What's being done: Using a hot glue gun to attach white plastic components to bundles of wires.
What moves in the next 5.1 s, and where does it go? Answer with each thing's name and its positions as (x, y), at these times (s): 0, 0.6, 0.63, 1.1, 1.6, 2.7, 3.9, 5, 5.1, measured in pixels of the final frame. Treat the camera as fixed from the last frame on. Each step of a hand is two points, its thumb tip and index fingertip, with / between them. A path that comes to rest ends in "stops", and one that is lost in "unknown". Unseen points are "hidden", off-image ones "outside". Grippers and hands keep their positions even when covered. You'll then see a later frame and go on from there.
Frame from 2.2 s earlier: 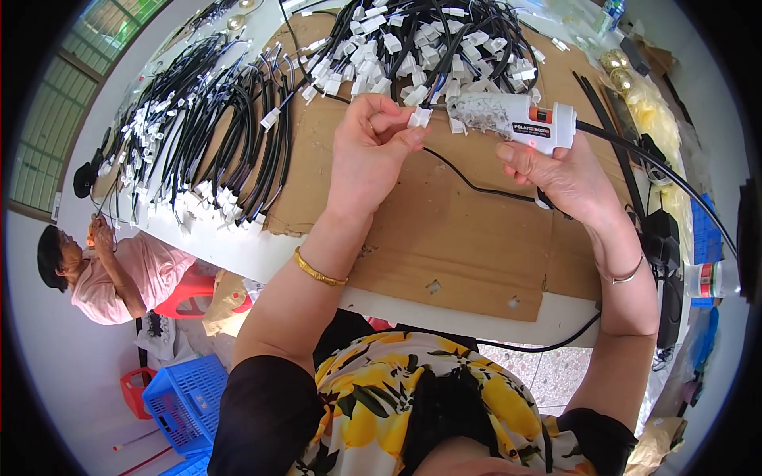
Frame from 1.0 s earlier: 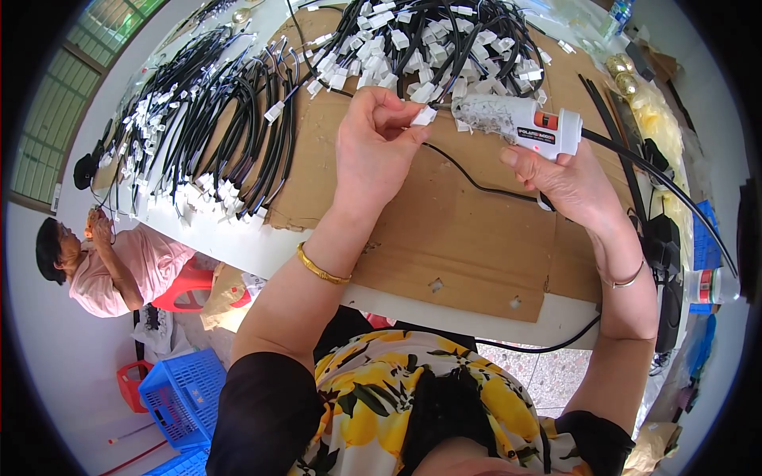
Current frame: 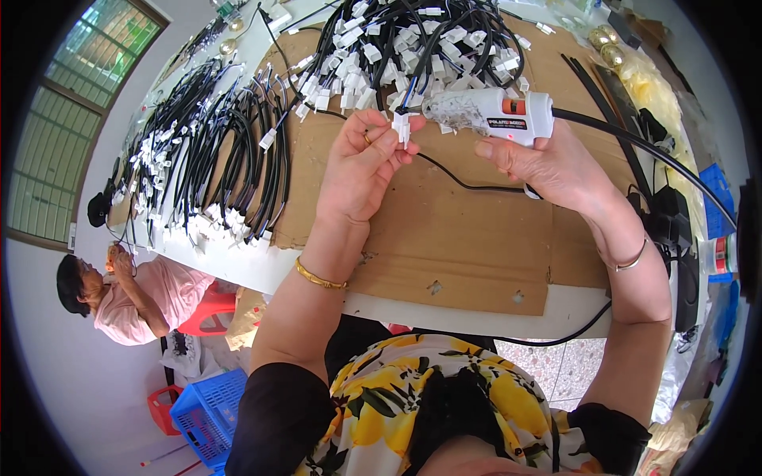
white hot glue gun: (494, 114) (511, 96) (512, 97) (578, 67) (565, 75) hidden (513, 91) (512, 92) (507, 92)
black cable with white connector: (421, 54) (411, 55) (407, 55) hidden hidden (191, 176) (186, 190) (188, 184) (188, 184)
left hand: (391, 133)/(386, 120) (384, 129)/(376, 116) (384, 128)/(374, 116) (329, 12)/(306, 5) unknown
right hand: (482, 146)/(487, 139) (492, 129)/(493, 128) (496, 127)/(498, 130) (545, 78)/(540, 114) (533, 84)/(529, 115) unknown

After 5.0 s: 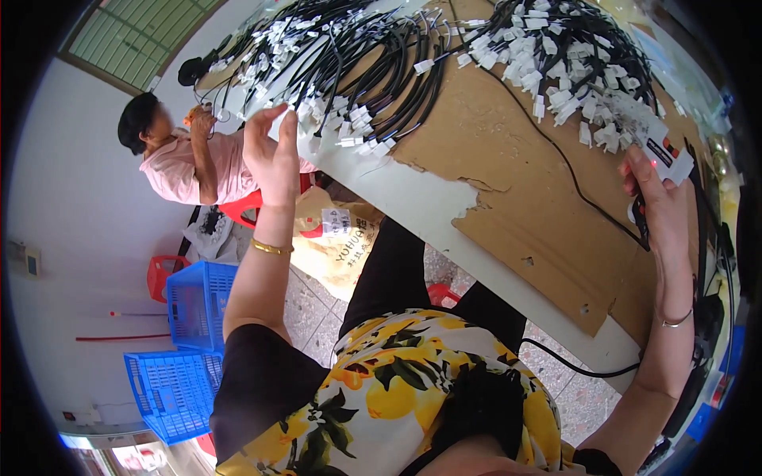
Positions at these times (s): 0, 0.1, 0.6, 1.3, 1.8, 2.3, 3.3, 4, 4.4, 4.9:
white hot glue gun: (651, 138) (649, 136) (643, 134) (650, 129) (654, 126) (648, 125) (654, 135) (649, 149) (652, 173) (633, 182)
black cable with white connector: hidden hidden (438, 53) (463, 23) outside outside hidden (507, 26) (593, 61) (626, 118)
left hand: (297, 114)/(286, 109) (329, 82)/(320, 75) (425, 59)/(422, 51) (436, 16)/(439, 16) unknown
right hand: (635, 150)/(628, 162) (636, 149)/(628, 162) (631, 149)/(625, 152) (633, 140)/(628, 147) (637, 136)/(630, 139) (629, 135)/(623, 136) (639, 140)/(628, 151) (629, 156)/(619, 169) (629, 185)/(621, 189) (614, 197)/(606, 201)

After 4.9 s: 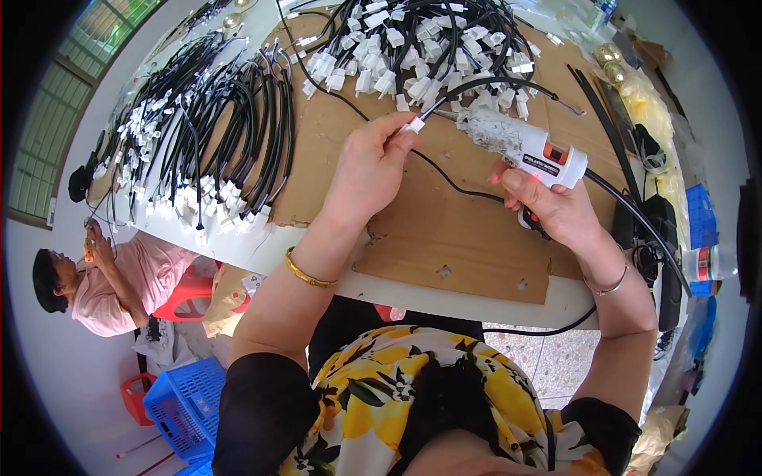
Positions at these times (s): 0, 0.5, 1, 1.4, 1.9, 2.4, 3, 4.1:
white hot glue gun: (527, 146) (535, 147) (525, 150) (532, 151) (519, 157) (512, 157) (510, 153) (512, 150)
black cable with white connector: (500, 80) (430, 30) outside (423, 38) (437, 34) (446, 35) (472, 35) (479, 43)
left hand: (407, 136)/(413, 119) (386, 104)/(401, 88) (371, 103)/(378, 85) (420, 135)/(421, 119) (418, 140)/(417, 126) stops
right hand: (511, 173)/(504, 176) (515, 176)/(505, 175) (507, 181)/(498, 173) (516, 183)/(508, 173) (500, 193)/(494, 173) (493, 190)/(493, 172) (495, 184)/(495, 176) (501, 181)/(497, 177)

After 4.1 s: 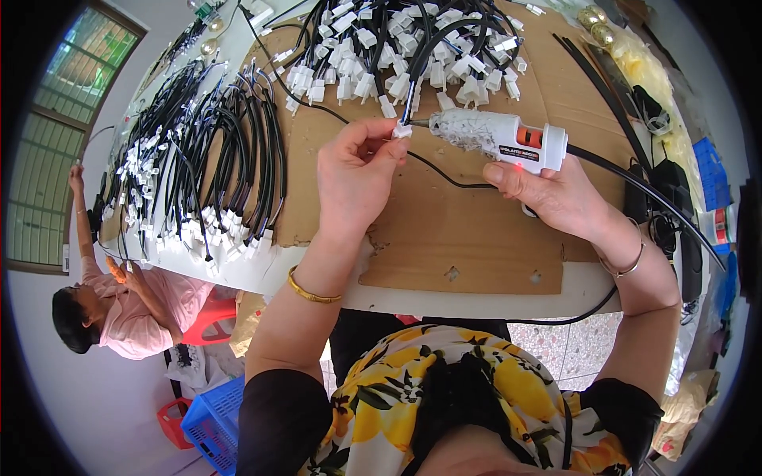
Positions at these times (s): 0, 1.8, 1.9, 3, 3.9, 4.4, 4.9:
white hot glue gun: (502, 138) (503, 136) (503, 136) (523, 103) (519, 114) (513, 123) (518, 113)
black cable with white connector: (450, 29) (463, 39) (463, 39) (455, 37) (464, 34) (473, 44) (465, 60)
left hand: (400, 141)/(397, 126) (396, 144)/(383, 135) (396, 144)/(383, 136) (411, 117)/(415, 94) (404, 127)/(382, 102) (407, 127)/(385, 104) (406, 119)/(384, 101)
right hand: (494, 175)/(492, 168) (497, 173)/(495, 162) (497, 173)/(494, 162) (514, 130)/(527, 150) (511, 145)/(508, 148) (503, 157)/(501, 152) (504, 142)/(509, 145)

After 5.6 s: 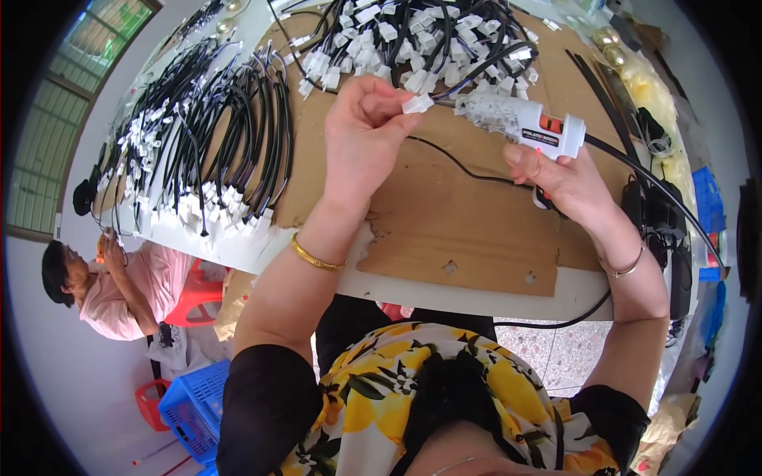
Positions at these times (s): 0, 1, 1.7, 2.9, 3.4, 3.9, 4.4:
black cable with white connector: (491, 59) (504, 65) (498, 63) (494, 59) (496, 60) (505, 64) (513, 74)
right hand: (516, 151)/(514, 154) (510, 156)/(501, 136) (507, 156)/(499, 139) (505, 154)/(498, 136) (504, 152)/(497, 139) stops

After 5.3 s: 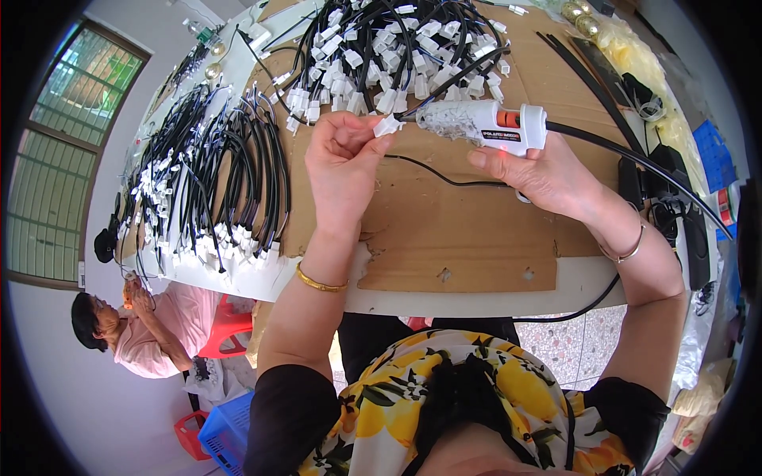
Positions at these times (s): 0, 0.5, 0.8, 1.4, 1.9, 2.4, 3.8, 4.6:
white hot glue gun: (487, 124) (504, 112) (501, 104) (505, 103) (495, 114) (498, 110) (463, 95) (461, 85)
black cable with white connector: (467, 70) (451, 63) (443, 74) (453, 69) (455, 57) (437, 61) (408, 63) (397, 49)
left hand: (387, 138)/(364, 123) (388, 130)/(390, 118) (389, 130)/(398, 124) (402, 139)/(404, 125) (391, 134)/(397, 120) (393, 127)/(401, 119) (375, 109)/(380, 102) (362, 98)/(366, 88)
right hand: (478, 158)/(473, 142) (488, 142)/(494, 143) (488, 140)/(503, 141) (492, 139)/(499, 142) (492, 146)/(483, 139) (487, 136)/(491, 138) (455, 121)/(477, 132) (444, 118)/(469, 130)

